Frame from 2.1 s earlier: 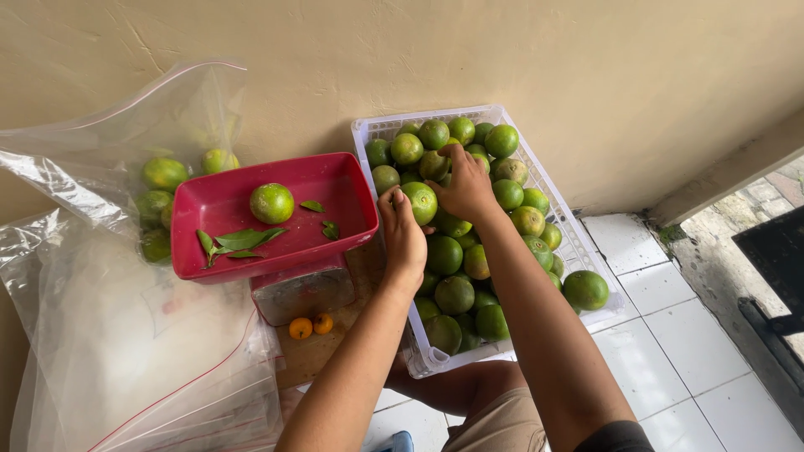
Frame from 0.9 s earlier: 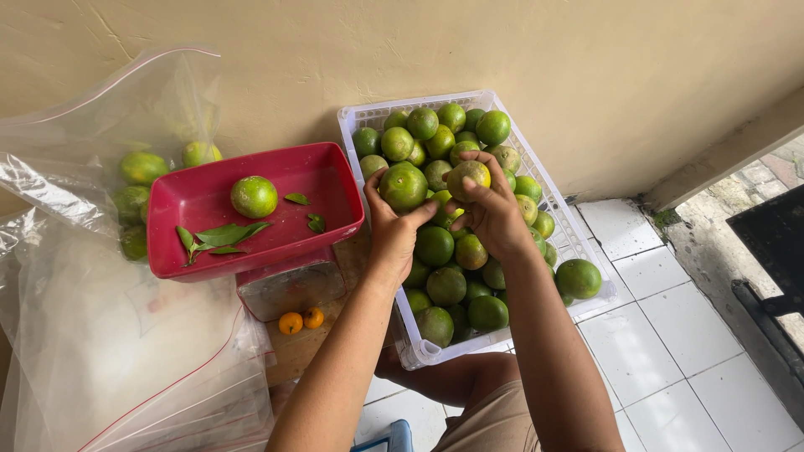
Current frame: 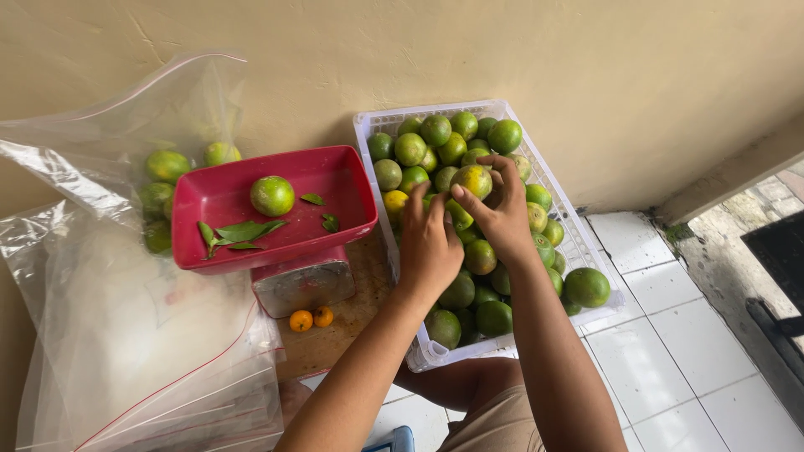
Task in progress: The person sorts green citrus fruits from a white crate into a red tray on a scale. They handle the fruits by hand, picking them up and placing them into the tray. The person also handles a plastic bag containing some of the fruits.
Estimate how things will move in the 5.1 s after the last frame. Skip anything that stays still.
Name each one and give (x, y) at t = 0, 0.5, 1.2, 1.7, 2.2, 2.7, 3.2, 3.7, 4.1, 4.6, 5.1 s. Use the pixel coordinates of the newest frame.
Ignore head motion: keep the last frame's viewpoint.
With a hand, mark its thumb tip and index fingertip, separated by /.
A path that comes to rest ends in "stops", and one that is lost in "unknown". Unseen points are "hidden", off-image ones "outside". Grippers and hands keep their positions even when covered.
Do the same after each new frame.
green citrus with pale patch: (271, 196) (271, 196) (263, 199) (257, 202) (268, 207) (233, 241) stops
large bright green citrus: (433, 210) (426, 214) (415, 221) (415, 221) (415, 221) (415, 221) (415, 221) (415, 221) (422, 218) (428, 200) (429, 209)
mottled yellow-green citrus: (471, 183) (426, 207) (225, 204) (227, 201) (222, 207) stops
dark green citrus: (443, 250) (443, 250) (443, 250) (443, 250) (443, 250) (443, 250) (443, 250) (443, 250) (446, 248) (463, 226) (481, 210)
left hand: (445, 217)/(450, 195) (430, 234)/(408, 191) (219, 253)/(199, 206) (216, 246)/(210, 225) (211, 243)/(225, 223) (212, 240)/(224, 226) (224, 238)/(209, 216) (437, 282)/(450, 258) (425, 249)/(432, 204) (429, 214)/(413, 181) (404, 195)/(432, 195)
right hand: (458, 189)/(481, 159) (436, 208)/(420, 175) (219, 236)/(215, 188) (233, 227)/(215, 186) (268, 226)/(259, 187) (240, 221)/(235, 213) (274, 219)/(260, 212) (448, 192)/(438, 182) (441, 272)/(459, 237) (460, 244)/(472, 201) (507, 207)/(488, 179)

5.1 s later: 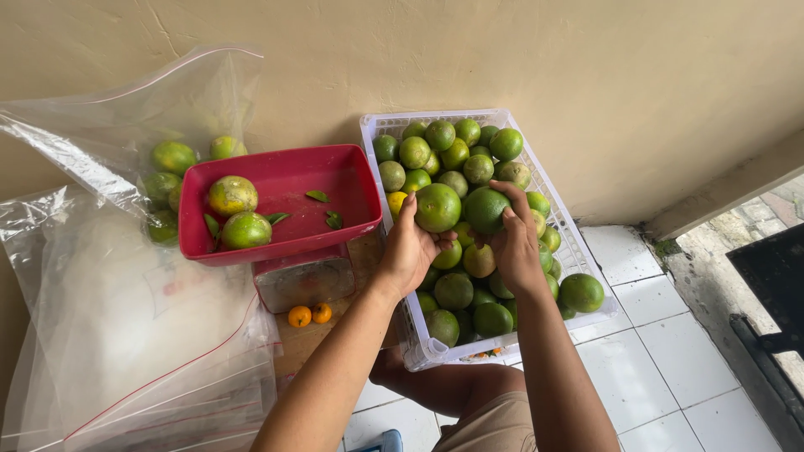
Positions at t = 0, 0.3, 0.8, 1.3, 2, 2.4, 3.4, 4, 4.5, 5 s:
dark green citrus: (486, 211) (483, 217) (487, 214) (482, 215) (487, 222) (483, 217) (461, 213) stops
dull olive-green citrus: (454, 291) (454, 291) (454, 291) (454, 291) (454, 291) (454, 291) (454, 291) (455, 288) (475, 241) (477, 212)
left hand: (411, 193)/(437, 195) (421, 192)/(431, 197) (406, 190)/(443, 206) (414, 196)/(417, 183) (427, 185)/(433, 191) (404, 188)/(436, 190) (397, 190)/(424, 191) (429, 199)/(420, 196) (423, 196)/(423, 196) (426, 188)/(424, 191)
right hand: (511, 209)/(494, 181) (517, 202)/(487, 188) (473, 231)/(516, 183) (513, 202)/(486, 188) (520, 198)/(487, 194) (473, 216)/(501, 190) (491, 203)/(498, 190) (441, 303)/(461, 271) (493, 230)/(471, 220) (470, 208)/(474, 188)

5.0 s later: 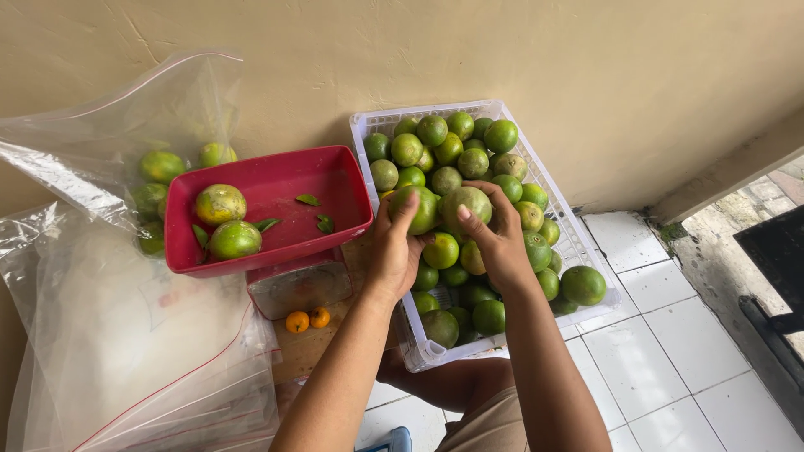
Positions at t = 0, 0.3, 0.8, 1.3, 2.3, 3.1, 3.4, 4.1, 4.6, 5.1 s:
large bright green citrus: (413, 210) (413, 209) (417, 209) (418, 211) (399, 286) (279, 194) (274, 183) stops
dull olive-green citrus: (466, 210) (485, 200) (486, 203) (466, 238) (448, 292) hidden hidden hidden hidden (451, 286)
left hand: (413, 188)/(412, 190) (410, 190)/(401, 187) (393, 189)/(408, 178) (384, 195)/(412, 182) (404, 293)/(394, 250) (235, 222)/(225, 189) (234, 230)/(224, 198) (224, 228)/(219, 194) (232, 226)/(223, 197) (323, 211)/(308, 174)
right hand: (459, 206)/(463, 185) (511, 192)/(493, 170) (513, 191)/(491, 175) (464, 218)/(455, 213) (433, 291)/(411, 237) (258, 223)/(283, 166) (266, 214)/(276, 161) (271, 212)/(271, 163) (272, 208)/(272, 166) (345, 192)/(343, 172)

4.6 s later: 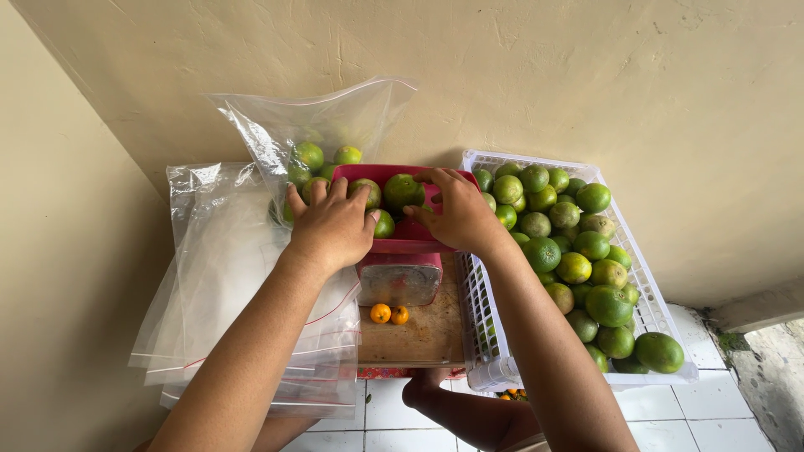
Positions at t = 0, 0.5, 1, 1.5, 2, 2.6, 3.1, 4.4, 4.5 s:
dark green citrus: (541, 254) (541, 253) (540, 253) (596, 227) (586, 234) (553, 246) hidden hidden hidden
yellow citrus: (501, 232) (501, 232) (501, 232) (513, 234) (523, 236) (518, 220) (518, 227) (532, 245) (532, 251)
green citrus with yellow patch: hidden hidden hidden (533, 246) (533, 246) (533, 246) (524, 252) (588, 227) (584, 219)
left hand: (372, 217)/(365, 192) (465, 221)/(456, 189) (513, 273)/(527, 248) (493, 242)/(495, 232) (512, 257)/(520, 223) (496, 207)/(511, 204) (509, 215)/(517, 207) (555, 251)/(536, 230) (545, 266)/(537, 237)
right hand: (410, 209)/(416, 177) (480, 211)/(481, 194) (541, 283)/(537, 233) (611, 238)/(608, 207) (596, 228)/(584, 213) (536, 232)/(537, 231) (508, 254)/(520, 241) (588, 220)/(589, 205) (570, 227)/(587, 204)

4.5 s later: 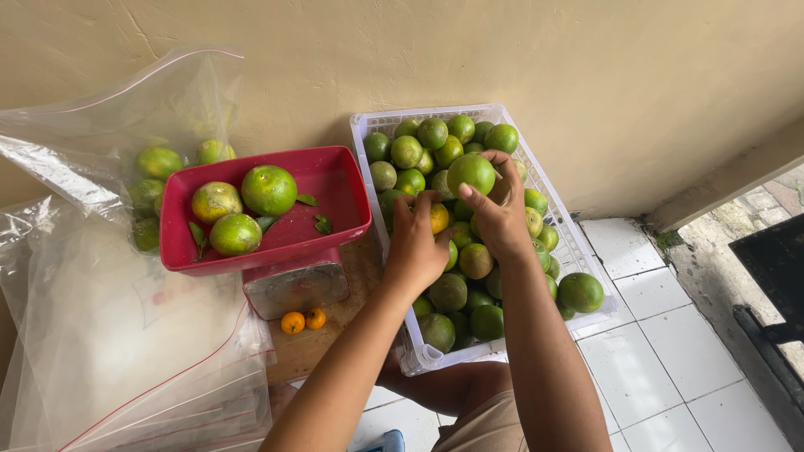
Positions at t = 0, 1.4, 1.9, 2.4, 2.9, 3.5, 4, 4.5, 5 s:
yellow citrus: (436, 218) hidden (399, 230) hidden hidden hidden hidden hidden hidden
green citrus with yellow patch: (471, 176) (287, 210) (269, 229) stops
left hand: (451, 232)/(437, 202) (254, 238)/(252, 225) (226, 243)/(220, 236) (213, 235)/(221, 226) (226, 236)/(224, 222) (341, 228)/(338, 217) (440, 228)/(443, 208) (432, 208)/(395, 173) (417, 206)/(403, 198)
right hand: (460, 187)/(479, 155) (284, 239)/(283, 184) (255, 250)/(268, 207) (267, 236)/(276, 208) (280, 214)/(276, 206) (352, 188)/(355, 184) (452, 198)/(453, 172) (455, 211)/(468, 152) (464, 209)/(469, 177)

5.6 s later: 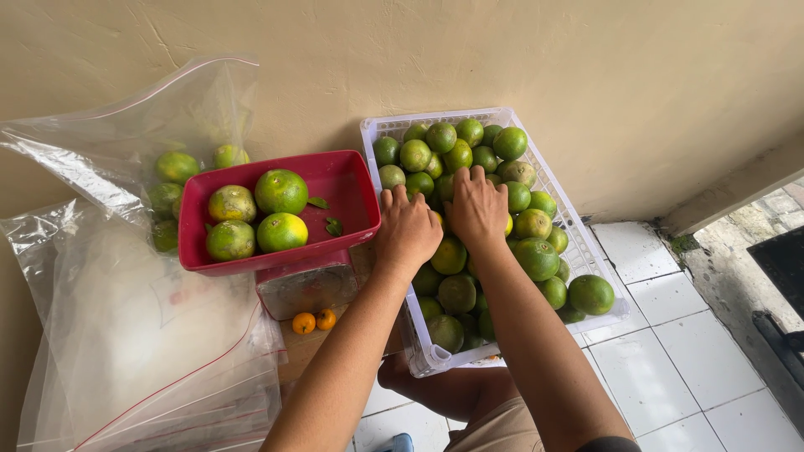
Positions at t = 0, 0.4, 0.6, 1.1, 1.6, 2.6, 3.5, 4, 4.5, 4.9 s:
yellow citrus: hidden (433, 223) (432, 223) (416, 189) (425, 194) (444, 216) (444, 216) (440, 216) (442, 190) (479, 179)
pale grey-green citrus: (447, 187) (447, 187) (447, 187) (447, 185) (468, 163) (435, 185) (425, 194) (416, 187) (420, 196) (426, 204)
small deep green citrus: hidden hidden hidden hidden hidden (502, 195) (488, 181) (456, 187) stops
left hand: (424, 213)/(419, 209) (441, 240)/(430, 213) (434, 242)/(430, 214) (415, 183)/(407, 171) (429, 180)/(420, 176) (442, 195)/(426, 172) (441, 211)/(426, 167) (437, 188)/(410, 165) (402, 182)/(420, 175) (407, 185)/(436, 184)
right hand: (448, 207)/(462, 188) (454, 205)/(460, 183) (455, 208)/(460, 186) (439, 202)/(461, 178) (476, 157)/(460, 169) (526, 157)/(502, 161) (521, 152)/(480, 162) (447, 218)/(446, 205) (437, 212)/(437, 172) (501, 158)/(461, 166)

